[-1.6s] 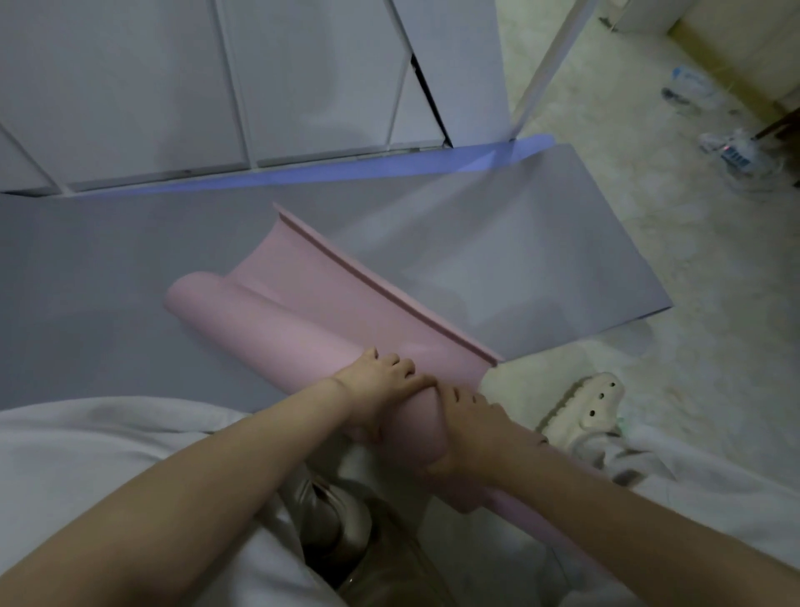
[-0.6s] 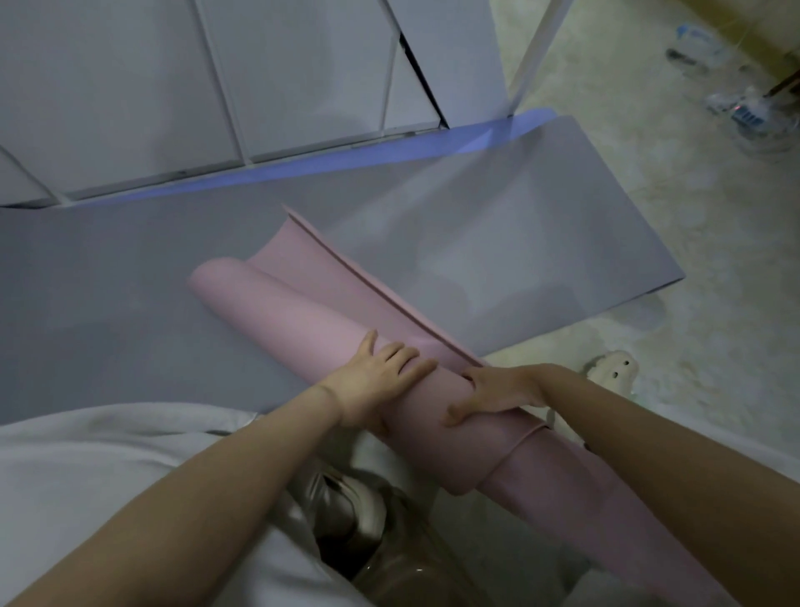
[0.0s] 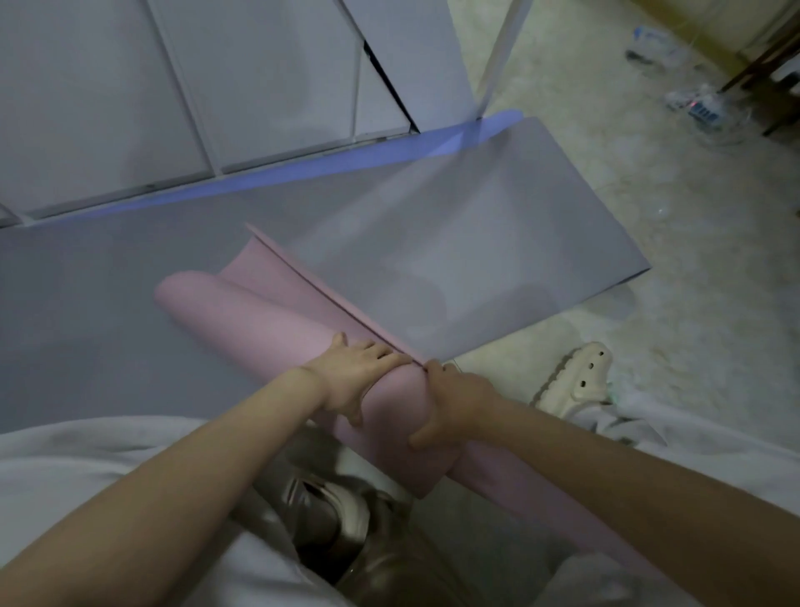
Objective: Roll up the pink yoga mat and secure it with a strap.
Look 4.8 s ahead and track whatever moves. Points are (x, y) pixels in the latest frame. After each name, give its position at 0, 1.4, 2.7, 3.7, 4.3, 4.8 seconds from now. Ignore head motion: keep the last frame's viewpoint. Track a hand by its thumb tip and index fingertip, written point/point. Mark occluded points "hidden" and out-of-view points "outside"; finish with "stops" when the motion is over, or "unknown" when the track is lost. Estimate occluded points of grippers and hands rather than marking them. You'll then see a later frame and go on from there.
pink yoga mat: (388, 394) (411, 390) (449, 386) (446, 349) (398, 360) (390, 336)
left hand: (366, 420)/(411, 353) (385, 403)/(412, 331) (420, 410)/(409, 327) (433, 312)/(361, 296) (381, 319)/(368, 335) (362, 292)/(359, 303)
right hand: (405, 440)/(425, 370) (419, 403)/(448, 347) (450, 401)/(479, 359) (446, 361)/(479, 314) (383, 374)/(414, 343) (375, 350)/(400, 324)

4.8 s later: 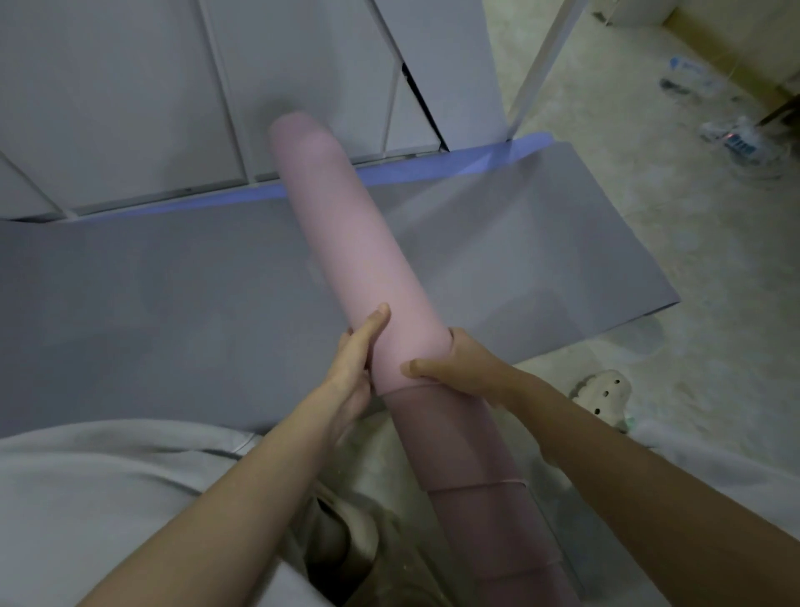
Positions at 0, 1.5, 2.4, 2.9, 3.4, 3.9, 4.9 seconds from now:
pink yoga mat: (412, 357) (379, 244) (333, 115) (290, 27) outside outside outside
left hand: (388, 311)/(384, 320) (388, 267)/(337, 224) (320, 137)/(303, 122) (328, 145)/(296, 121) outside outside outside
right hand: (398, 371)/(423, 344) (410, 321)/(404, 250) (360, 270)/(379, 171) (308, 172)/(386, 19) (309, 194)/(342, 72) (290, 60)/outside (251, 62)/outside

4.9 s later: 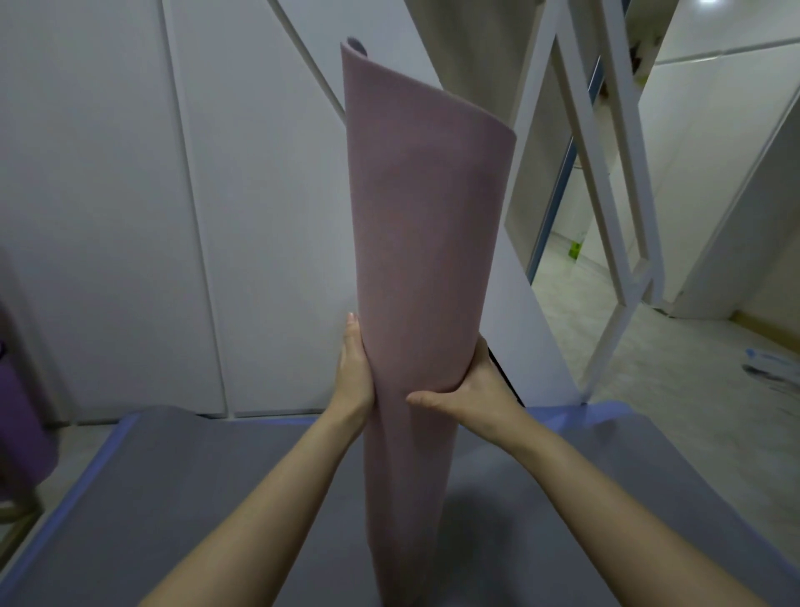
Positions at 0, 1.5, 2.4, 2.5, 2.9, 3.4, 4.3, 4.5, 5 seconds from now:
pink yoga mat: (419, 325) (401, 408) (429, 454) (423, 461) (422, 470) (425, 493) (410, 490) (403, 478) (419, 514)
left hand: (351, 312)/(391, 312) (371, 205)/(393, 224) (384, 317)/(423, 315) (382, 335)/(420, 339) (383, 352)/(412, 362) (394, 377)/(428, 382) (350, 365)/(353, 391) (362, 359)/(362, 384) (425, 429)/(433, 397)
right hand: (405, 397)/(450, 325) (400, 353)/(442, 297) (480, 336)/(449, 356) (474, 357)/(443, 373) (463, 336)/(458, 353) (469, 396)/(459, 401) (452, 422)/(447, 402) (446, 418)/(439, 396) (433, 428)/(426, 363)

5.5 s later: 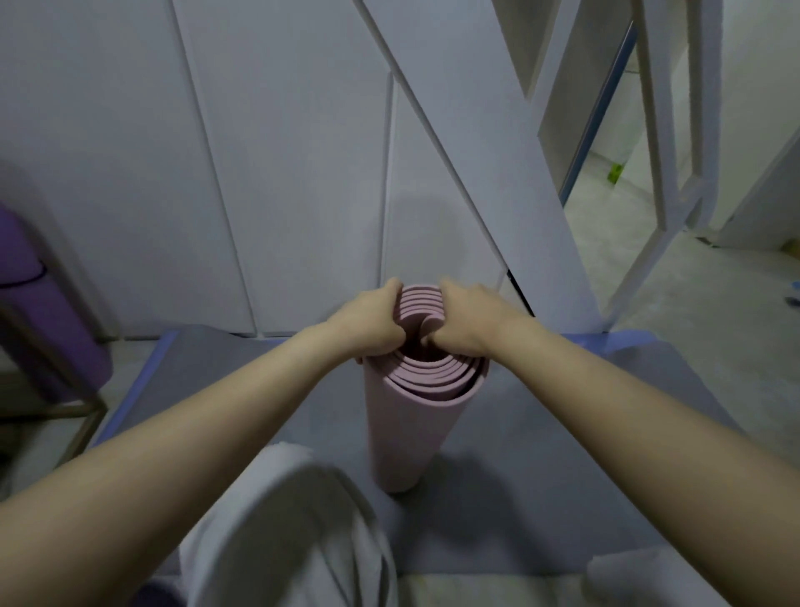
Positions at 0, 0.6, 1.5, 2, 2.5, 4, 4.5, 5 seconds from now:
pink yoga mat: (412, 407) (335, 385) (96, 522) (56, 605) (85, 602) outside (153, 600) (173, 555)
left hand: (397, 327)/(397, 296) (300, 314)/(283, 299) (41, 496)/(27, 458) outside outside outside outside (101, 561)/(102, 506)
right hand: (423, 331)/(442, 300) (327, 302)/(350, 277) (75, 466)/(84, 422) (60, 536)/(66, 496) (112, 541)/(117, 501) (182, 546)/(173, 516) (169, 535)/(161, 493) (165, 485)/(177, 442)

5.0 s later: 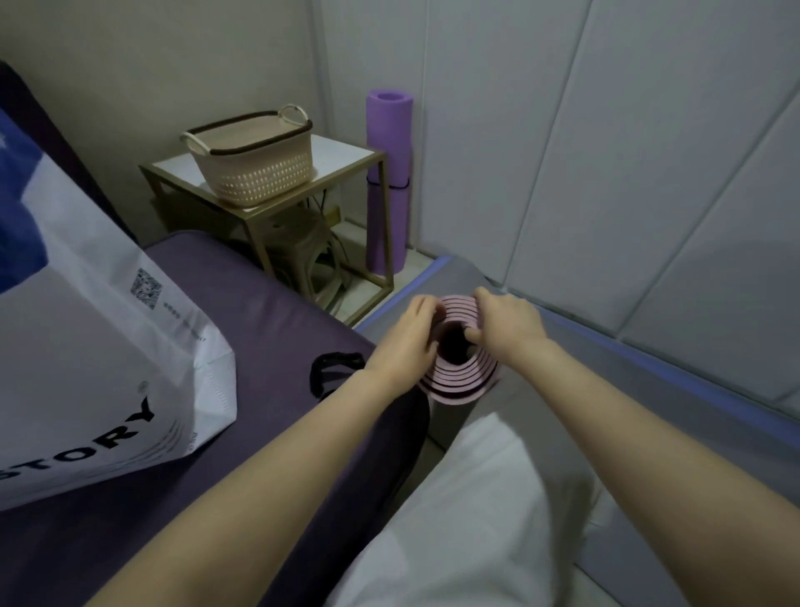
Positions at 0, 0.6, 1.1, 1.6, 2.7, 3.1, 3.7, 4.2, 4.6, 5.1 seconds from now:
pink yoga mat: (458, 363) (496, 320) (495, 312) (499, 310) (514, 303) (515, 295) (514, 289) (506, 282) (495, 276) (514, 264)
thin black elastic loop: hidden hidden hidden (515, 227) (536, 254) (543, 247) (536, 234) (527, 223) (508, 221) (523, 226)
left hand: (431, 339)/(442, 312) (481, 279)/(500, 244) (509, 230)/(536, 206) (495, 242)/(516, 203) (485, 302)/(500, 286) (500, 310)/(508, 274) (498, 286)/(512, 249) (480, 275)/(483, 246) (464, 259)/(469, 233) (488, 236)/(499, 233)
right hand: (468, 323)/(482, 303) (506, 275)/(527, 257) (509, 275)/(535, 211) (517, 264)/(528, 226) (537, 254)/(554, 229) (541, 249)/(560, 226) (566, 227)/(569, 228) (567, 235)/(571, 247) (516, 275)/(533, 263) (544, 248)/(546, 248)

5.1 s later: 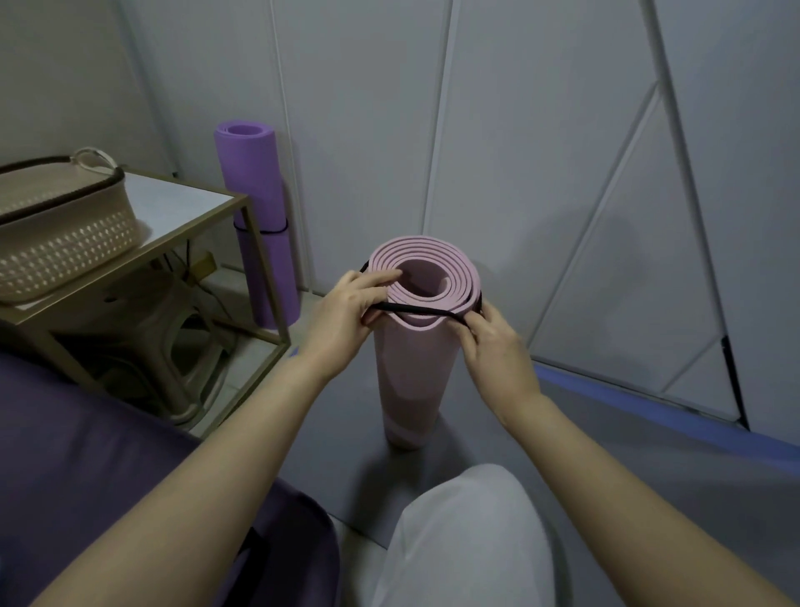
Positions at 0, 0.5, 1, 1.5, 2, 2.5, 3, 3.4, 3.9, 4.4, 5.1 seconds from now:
pink yoga mat: (418, 344) (436, 340) (433, 342) (431, 347) (422, 348) (428, 345) (447, 351) (521, 402) (579, 445) (559, 449) (561, 462)
thin black elastic loop: (420, 309) (447, 299) (437, 328) (432, 335) (422, 344) (437, 336) (458, 346) (537, 342) (594, 420) (565, 433) (561, 468)
left hand: (381, 312)/(393, 308) (444, 324)/(419, 299) (413, 332)/(407, 335) (391, 312)/(391, 291) (374, 297)/(384, 309) (397, 313)/(388, 311) (412, 322)/(407, 317) (487, 319)/(486, 314) (535, 400)/(549, 385) (500, 394)/(522, 361) (517, 403)/(527, 384)
right hand: (449, 322)/(451, 318) (464, 306)/(466, 317) (454, 332)/(464, 339) (466, 324)/(468, 342) (445, 343)/(447, 350) (480, 317)/(497, 307) (506, 317)/(510, 325) (610, 305)/(587, 333) (673, 383)/(661, 355) (655, 419)/(627, 409) (637, 431)/(609, 435)

